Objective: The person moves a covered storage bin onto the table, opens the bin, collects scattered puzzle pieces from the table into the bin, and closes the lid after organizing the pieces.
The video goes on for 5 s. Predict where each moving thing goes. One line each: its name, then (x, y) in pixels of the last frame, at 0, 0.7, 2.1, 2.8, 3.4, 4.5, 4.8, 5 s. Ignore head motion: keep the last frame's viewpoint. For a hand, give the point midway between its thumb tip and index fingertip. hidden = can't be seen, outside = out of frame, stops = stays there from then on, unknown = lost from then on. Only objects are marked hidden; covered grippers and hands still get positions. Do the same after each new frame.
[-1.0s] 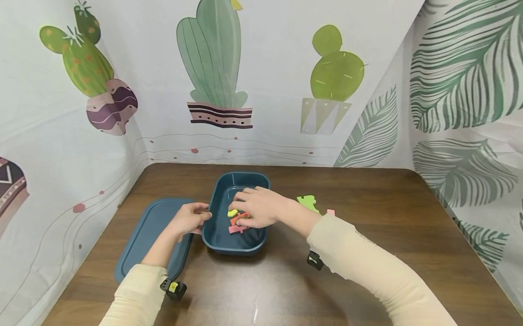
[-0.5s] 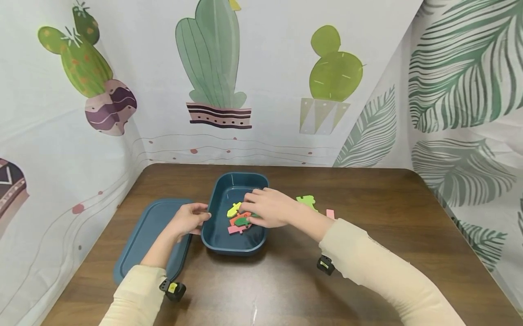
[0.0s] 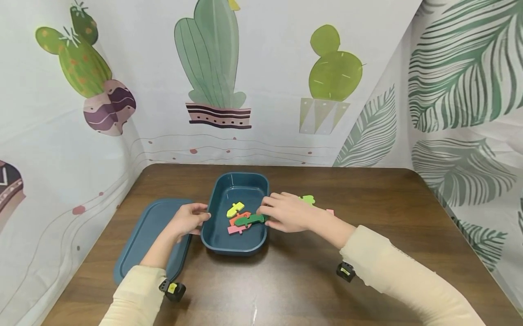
small pink puzzle piece: (330, 212) (330, 212) (330, 212) (330, 212) (329, 222) (326, 222) stops
right hand: (265, 221) (292, 218) (331, 222) (329, 223) stops

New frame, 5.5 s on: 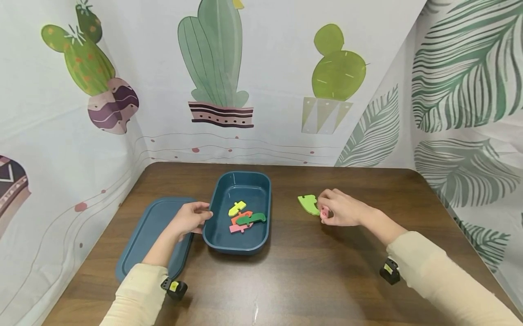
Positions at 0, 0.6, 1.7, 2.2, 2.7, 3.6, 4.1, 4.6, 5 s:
small pink puzzle piece: (324, 213) (317, 205) (294, 201) (284, 196) (274, 194) (258, 192) (249, 194) (245, 197) (241, 201)
right hand: (326, 216) (319, 208) (295, 203) (285, 199) (275, 197) (259, 196) (249, 197) (244, 202) (240, 206)

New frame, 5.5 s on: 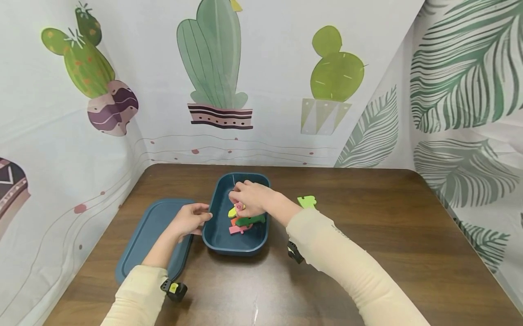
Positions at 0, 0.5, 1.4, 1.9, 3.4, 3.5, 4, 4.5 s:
right hand: (239, 210) (235, 207) (244, 201) (256, 196) (296, 198) (297, 199) (301, 202) (303, 204)

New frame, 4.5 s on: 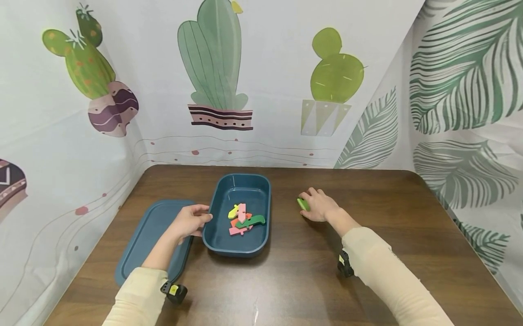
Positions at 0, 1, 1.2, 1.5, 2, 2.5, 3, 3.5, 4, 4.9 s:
light green puzzle piece: (304, 205) (303, 205) (303, 204) (304, 203) (304, 200) (301, 195) (299, 191) (294, 187) (283, 188) (266, 191)
right hand: (303, 205) (305, 207) (305, 207) (306, 206) (307, 202) (305, 197) (302, 193) (296, 190) (285, 190) (267, 193)

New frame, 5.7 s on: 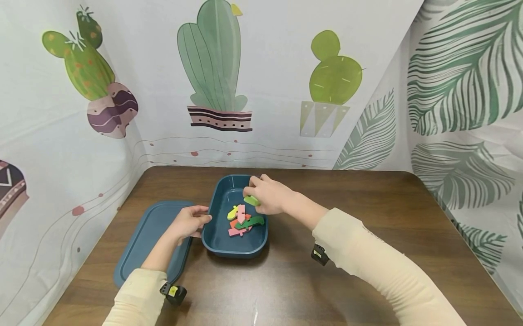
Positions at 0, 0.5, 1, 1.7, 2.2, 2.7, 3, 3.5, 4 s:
light green puzzle piece: (252, 201) (245, 208) (241, 216) (236, 225) (232, 229) (233, 230) (236, 236) (240, 241) (240, 241)
right hand: (252, 204) (244, 213) (240, 220) (236, 230) (233, 234) (233, 233) (233, 232) (232, 230) (230, 226)

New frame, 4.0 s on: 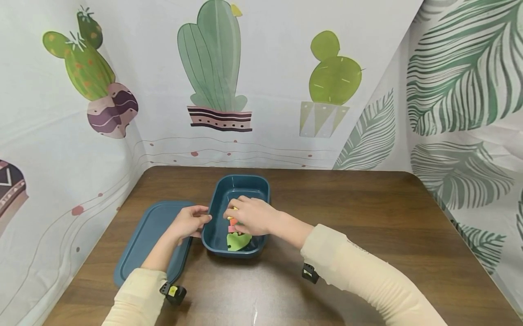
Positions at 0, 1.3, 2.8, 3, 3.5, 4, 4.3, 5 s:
left hand: (211, 214) (206, 211) (164, 218) (158, 220) (144, 225) (135, 233) (132, 236) (132, 238)
right hand: (230, 226) (226, 228) (194, 235) (189, 237) (176, 251) (176, 257) (178, 254) (185, 248)

